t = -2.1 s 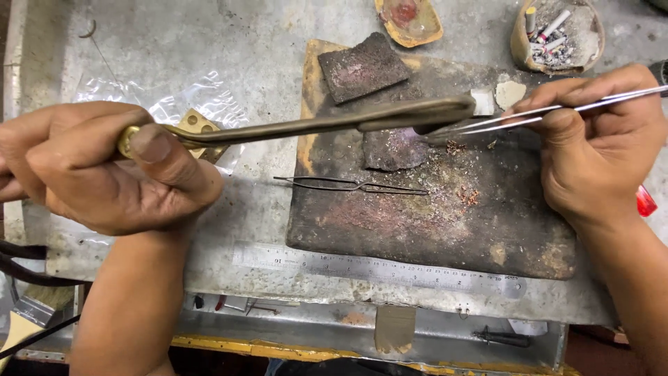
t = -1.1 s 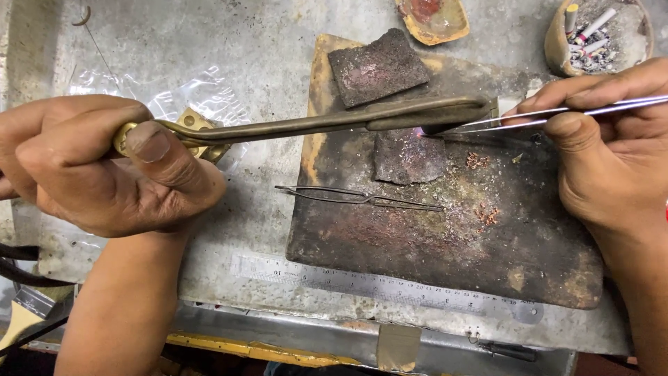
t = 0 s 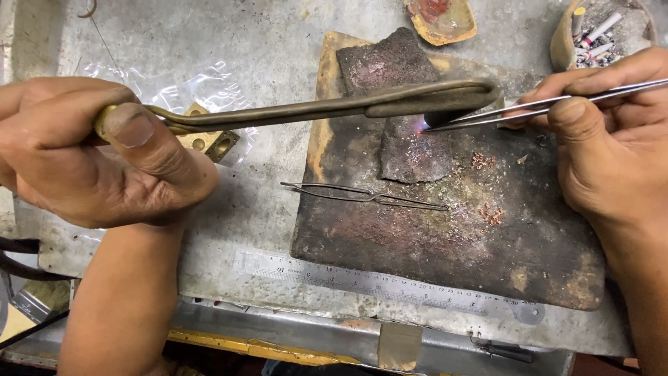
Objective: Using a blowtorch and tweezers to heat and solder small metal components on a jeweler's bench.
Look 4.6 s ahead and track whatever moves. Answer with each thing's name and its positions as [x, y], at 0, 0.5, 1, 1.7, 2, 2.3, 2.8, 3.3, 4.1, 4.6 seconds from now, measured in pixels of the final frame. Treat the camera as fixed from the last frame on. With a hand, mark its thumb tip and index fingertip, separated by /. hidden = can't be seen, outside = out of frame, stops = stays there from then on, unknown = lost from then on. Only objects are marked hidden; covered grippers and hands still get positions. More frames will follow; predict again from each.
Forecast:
brass blowtorch: [261, 115] [260, 116] [265, 122] [269, 140] [297, 185] [317, 206] [315, 221] [313, 214] [309, 209] [309, 207]
long silver tweezers: [553, 106] [548, 106] [548, 107] [566, 107] [600, 173] [598, 197] [590, 216] [586, 217] [579, 220] [580, 220]
left hand: [130, 107]/[148, 117] [133, 105]/[151, 118] [138, 117]/[153, 118] [138, 141]/[153, 151] [166, 188]/[164, 154] [209, 203]/[185, 176] [223, 242]/[201, 199] [223, 237]/[208, 218] [226, 212]/[202, 218] [224, 202]/[198, 229]
right hand: [564, 99]/[591, 88] [556, 102]/[584, 89] [559, 101]/[585, 87] [581, 103]/[597, 91] [611, 179]/[607, 161] [612, 204]/[592, 188] [597, 220]/[564, 208] [606, 229]/[563, 204] [597, 228]/[556, 206] [595, 230]/[553, 208]

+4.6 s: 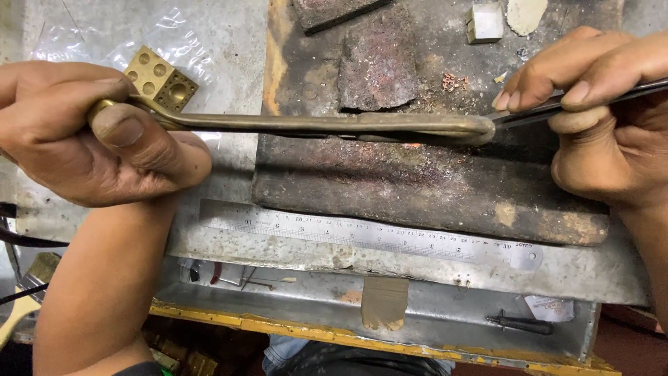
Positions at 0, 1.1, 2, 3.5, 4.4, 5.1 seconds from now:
brass blowtorch: [250, 123] [244, 70] [253, 108] [254, 114] [254, 102] [217, 38]
long silver tweezers: [558, 107] [554, 107] [556, 106] [556, 106] [558, 103] [590, 22]
left hand: [127, 91]/[130, 149] [107, 55]/[115, 67] [121, 92]/[139, 89] [130, 89]/[145, 95] [120, 78]/[125, 78] outside/[94, 25]
right hand: [572, 104]/[532, 106] [566, 94]/[531, 104] [566, 99]/[540, 105] [569, 101]/[530, 105] [569, 98]/[544, 98] [604, 9]/outside

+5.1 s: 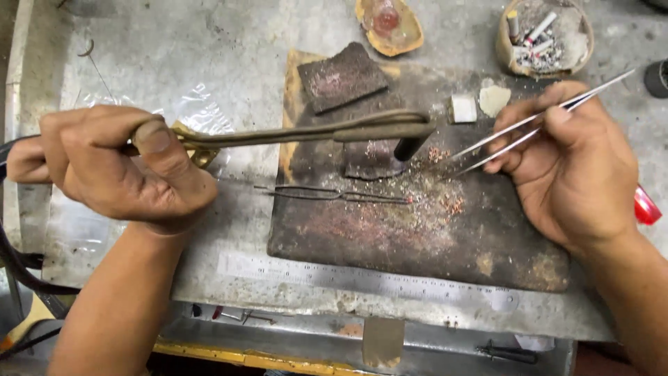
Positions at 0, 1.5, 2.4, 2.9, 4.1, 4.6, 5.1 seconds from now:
brass blowtorch: [250, 137] [277, 195] [275, 189] [271, 187] [21, 132] stops
long silver tweezers: [541, 121] [524, 129] [521, 132] [527, 123] [526, 159] [528, 162] outside
left hand: [149, 127]/[154, 130] [187, 180]/[177, 150] [186, 180]/[160, 160] [172, 173]/[154, 164] [303, 230]/[287, 203] [298, 207]/[292, 204] [195, 359]/[180, 341]
right hand: [550, 113]/[547, 102] [511, 131]/[517, 125] [509, 132]/[516, 126] [515, 122]/[518, 119] [528, 169]/[519, 163] [531, 172]/[520, 168] outside

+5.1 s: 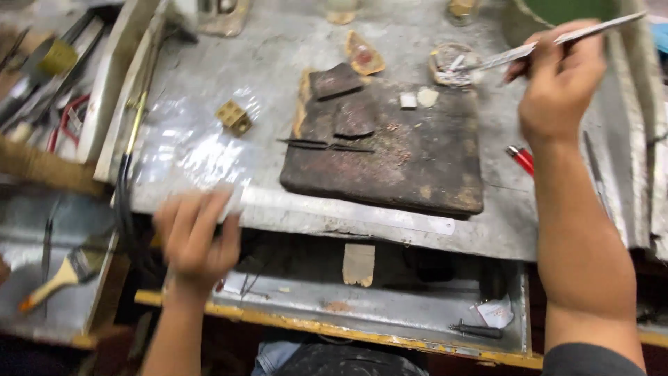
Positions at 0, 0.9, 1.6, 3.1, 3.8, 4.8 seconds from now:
long silver tweezers: [553, 44] [487, 95] [437, 110] [465, 111] stops
left hand: [238, 206]/[232, 191] [217, 284]/[219, 279] [216, 288]/[220, 282] stops
right hand: [548, 31]/[547, 42] [480, 92]/[479, 98] [431, 107]/[438, 106] [443, 142]/[382, 122] [448, 135]/[396, 119] [457, 141]/[415, 134]

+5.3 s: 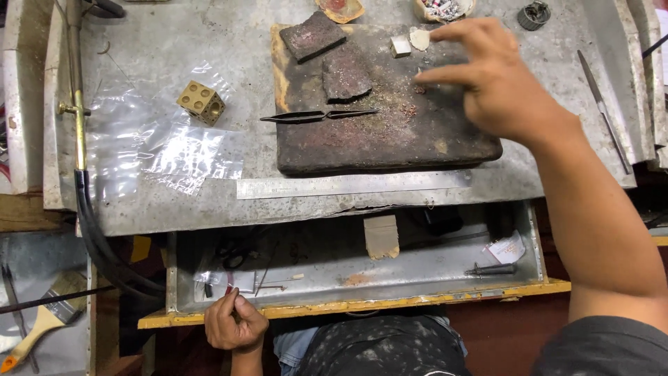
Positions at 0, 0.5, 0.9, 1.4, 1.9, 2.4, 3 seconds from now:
right hand: [476, 83]/[420, 82] [480, 80]/[429, 79] [475, 94]/[419, 87] [482, 94]/[427, 84] [447, 120]/[418, 111] [447, 123]/[417, 107] [438, 131]/[405, 116]

